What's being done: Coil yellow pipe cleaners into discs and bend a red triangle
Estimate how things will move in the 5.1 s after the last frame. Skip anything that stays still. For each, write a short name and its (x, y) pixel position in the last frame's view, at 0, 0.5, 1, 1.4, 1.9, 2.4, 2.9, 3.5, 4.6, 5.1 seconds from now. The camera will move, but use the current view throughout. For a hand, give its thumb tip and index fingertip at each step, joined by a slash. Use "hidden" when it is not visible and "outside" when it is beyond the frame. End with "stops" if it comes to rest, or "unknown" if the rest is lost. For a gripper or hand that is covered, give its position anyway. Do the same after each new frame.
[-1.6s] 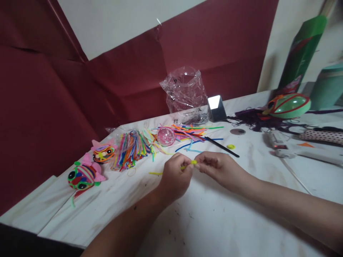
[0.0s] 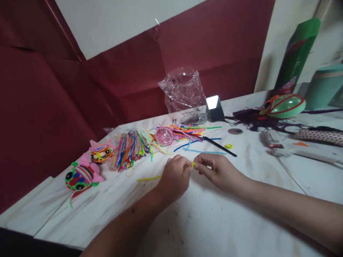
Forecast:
yellow pipe cleaner: (193, 165) (193, 165) (195, 155) (193, 160) (192, 165) (189, 158) (193, 162) (191, 162) (198, 173) (198, 176)
left hand: (187, 168)/(190, 171) (187, 167)/(190, 171) (176, 156)/(179, 158) (193, 167)/(195, 168) (187, 167)/(191, 171) (185, 160)/(187, 165) (188, 166)/(190, 171) (186, 165)/(188, 169) (195, 177)/(198, 177) (193, 181)/(195, 180)
right hand: (196, 165)/(197, 170) (195, 167)/(192, 170) (197, 154)/(201, 161) (195, 160)/(198, 167) (196, 165)/(196, 171) (193, 163)/(191, 163) (195, 162)/(198, 170) (193, 166)/(192, 168) unknown

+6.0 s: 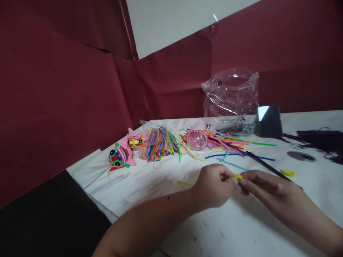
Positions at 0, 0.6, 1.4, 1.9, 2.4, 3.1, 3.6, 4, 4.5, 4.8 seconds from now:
left hand: (236, 181)/(235, 184) (231, 183)/(233, 188) (232, 180)/(234, 184) (231, 183)/(234, 189) (230, 181)/(233, 187) (236, 176)/(237, 182) (229, 177)/(232, 185) (233, 177)/(237, 183) (233, 178)/(235, 184) (236, 182)/(238, 186)
right hand: (240, 182)/(246, 190) (247, 184)/(244, 191) (244, 177)/(245, 187) (249, 186)/(244, 191) (247, 184)/(243, 189) (247, 175)/(247, 183) (246, 181)/(242, 186) (246, 174)/(249, 184) (248, 178)/(247, 185) (249, 180)/(246, 185)

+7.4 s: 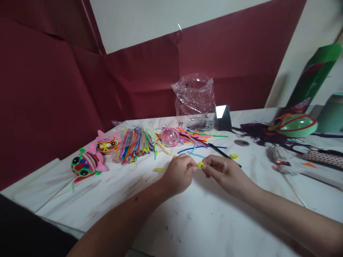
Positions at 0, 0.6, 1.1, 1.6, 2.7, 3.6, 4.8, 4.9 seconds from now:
yellow pipe cleaner: (200, 165) (200, 172) (201, 172) (200, 164) (201, 171) (199, 163) stops
right hand: (202, 165)/(205, 171) (206, 173)/(203, 177) (207, 172)/(203, 177) (202, 165)/(205, 172) (207, 172)/(204, 177) (202, 166)/(202, 170) stops

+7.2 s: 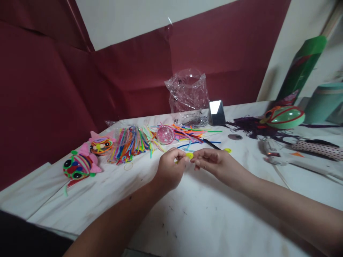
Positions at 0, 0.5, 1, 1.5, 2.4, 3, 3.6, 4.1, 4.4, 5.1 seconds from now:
yellow pipe cleaner: (189, 155) (194, 161) (195, 167) (193, 161) (194, 167) (192, 158) (194, 160) (195, 166) (193, 159) (194, 166)
left hand: (186, 159)/(187, 163) (189, 165)/(190, 168) (189, 169)/(192, 173) (190, 165)/(190, 169) (189, 167)/(191, 172) (187, 160)/(189, 165) (190, 163)/(191, 167) (192, 169)/(193, 172) (189, 162)/(189, 165) (190, 168)/(191, 172)
right hand: (193, 161)/(193, 161) (197, 162)/(198, 168) (200, 168)/(198, 173) (195, 161)/(198, 168) (199, 168)/(196, 172) (194, 161)/(193, 164) (196, 161)/(199, 167) (201, 168)/(198, 172) (195, 162)/(197, 168) (199, 166)/(196, 171)

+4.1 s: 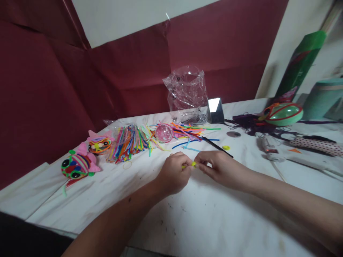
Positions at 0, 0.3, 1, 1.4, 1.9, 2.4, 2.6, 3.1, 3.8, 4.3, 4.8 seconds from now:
yellow pipe cleaner: (193, 164) (191, 157) (192, 164) (191, 159) (192, 160) (190, 155) (190, 155) (192, 159) stops
left hand: (190, 167)/(192, 170) (187, 160)/(187, 163) (188, 166)/(189, 170) (187, 161)/(188, 164) (189, 164)/(189, 168) (186, 159)/(187, 161) (187, 158)/(187, 161) (188, 162)/(190, 166) (186, 160)/(189, 165) stops
right hand: (199, 166)/(197, 170) (193, 160)/(195, 166) (197, 164)/(195, 169) (193, 162)/(192, 166) (195, 160)/(197, 167) (193, 160)/(190, 158) (193, 158)/(192, 160) (197, 161)/(198, 166) (192, 160)/(192, 162) (194, 159)/(197, 165) (193, 162)/(192, 165)

